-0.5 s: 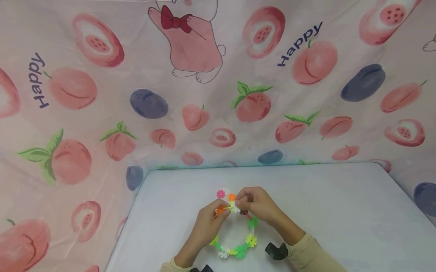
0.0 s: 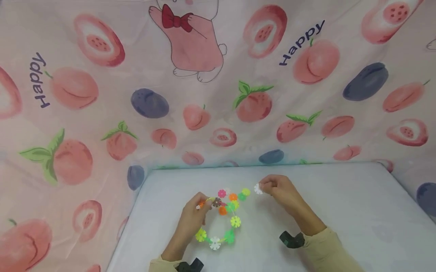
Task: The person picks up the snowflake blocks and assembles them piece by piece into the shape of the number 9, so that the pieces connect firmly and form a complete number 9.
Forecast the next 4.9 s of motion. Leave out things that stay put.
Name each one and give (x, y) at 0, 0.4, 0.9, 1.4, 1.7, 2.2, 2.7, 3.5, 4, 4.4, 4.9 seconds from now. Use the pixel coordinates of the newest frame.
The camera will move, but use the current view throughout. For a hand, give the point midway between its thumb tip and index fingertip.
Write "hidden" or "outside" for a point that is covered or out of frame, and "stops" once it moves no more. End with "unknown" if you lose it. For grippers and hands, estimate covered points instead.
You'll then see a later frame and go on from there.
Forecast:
ring of colorful snowflake blocks: (217, 223) (227, 221) (234, 222) (237, 224) (237, 224) (236, 224) (239, 222) (240, 210) (237, 208) stops
left hand: (215, 201) (220, 197) (224, 196) (227, 197) (228, 199) (229, 200) (230, 198) (230, 202) (226, 198) stops
right hand: (258, 189) (256, 205) (248, 197) (243, 200) (242, 200) (240, 200) (240, 199) (246, 185) (245, 185) (248, 185) (254, 187)

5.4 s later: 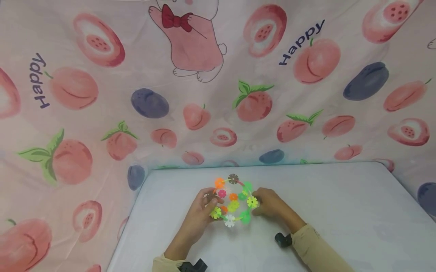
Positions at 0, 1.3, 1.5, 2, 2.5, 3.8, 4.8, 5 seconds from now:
ring of colorful snowflake blocks: (231, 200) (225, 190) (222, 190) (218, 188) stops
white snowflake block: hidden (244, 206) (241, 205) (236, 202) (233, 196) (230, 196) stops
left hand: (219, 193) (225, 200) (225, 201) (225, 199) (228, 197) (227, 194) (229, 198) (229, 197)
right hand: (253, 206) (246, 207) (243, 207) (238, 204) (239, 199) (234, 195) stops

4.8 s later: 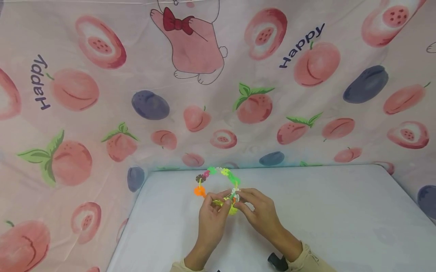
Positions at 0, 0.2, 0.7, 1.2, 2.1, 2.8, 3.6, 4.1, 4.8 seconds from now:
ring of colorful snowflake blocks: (217, 187) (218, 187) (217, 187) (217, 182) (216, 189) (212, 198) (207, 199) (202, 201) (202, 202)
left hand: (229, 200) (229, 199) (230, 201) (226, 196) (226, 207) (224, 211) (222, 198) stops
right hand: (236, 199) (236, 198) (236, 198) (238, 194) (239, 192) (236, 195) (241, 189) (242, 195) (244, 201)

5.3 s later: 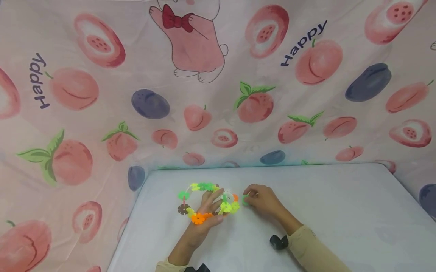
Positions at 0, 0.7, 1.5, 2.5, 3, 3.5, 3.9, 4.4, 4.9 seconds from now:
green snowflake block: (245, 200) (239, 203) (235, 202) (234, 202) (234, 203) (234, 203) (235, 204) (231, 200) (229, 201)
right hand: (246, 197) (240, 201) (238, 200) (236, 200) (236, 200) (236, 200) (237, 201) (247, 189) (249, 191)

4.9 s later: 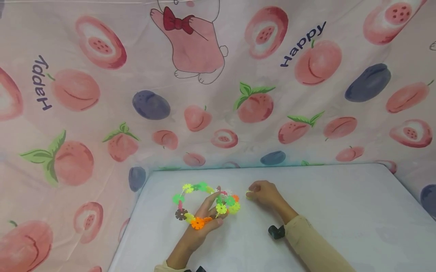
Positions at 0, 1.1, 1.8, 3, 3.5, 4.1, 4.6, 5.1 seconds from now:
yellow snowflake block: (248, 195) (249, 200) (246, 203) (238, 204) stops
right hand: (250, 192) (251, 200) (248, 203) (240, 206) (239, 207) (238, 206) (237, 204) (238, 202)

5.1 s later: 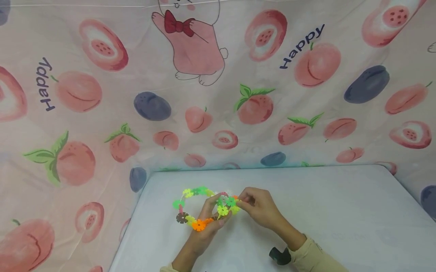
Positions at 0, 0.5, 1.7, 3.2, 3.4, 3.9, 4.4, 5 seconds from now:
left hand: (225, 205) (224, 206) (216, 205) stops

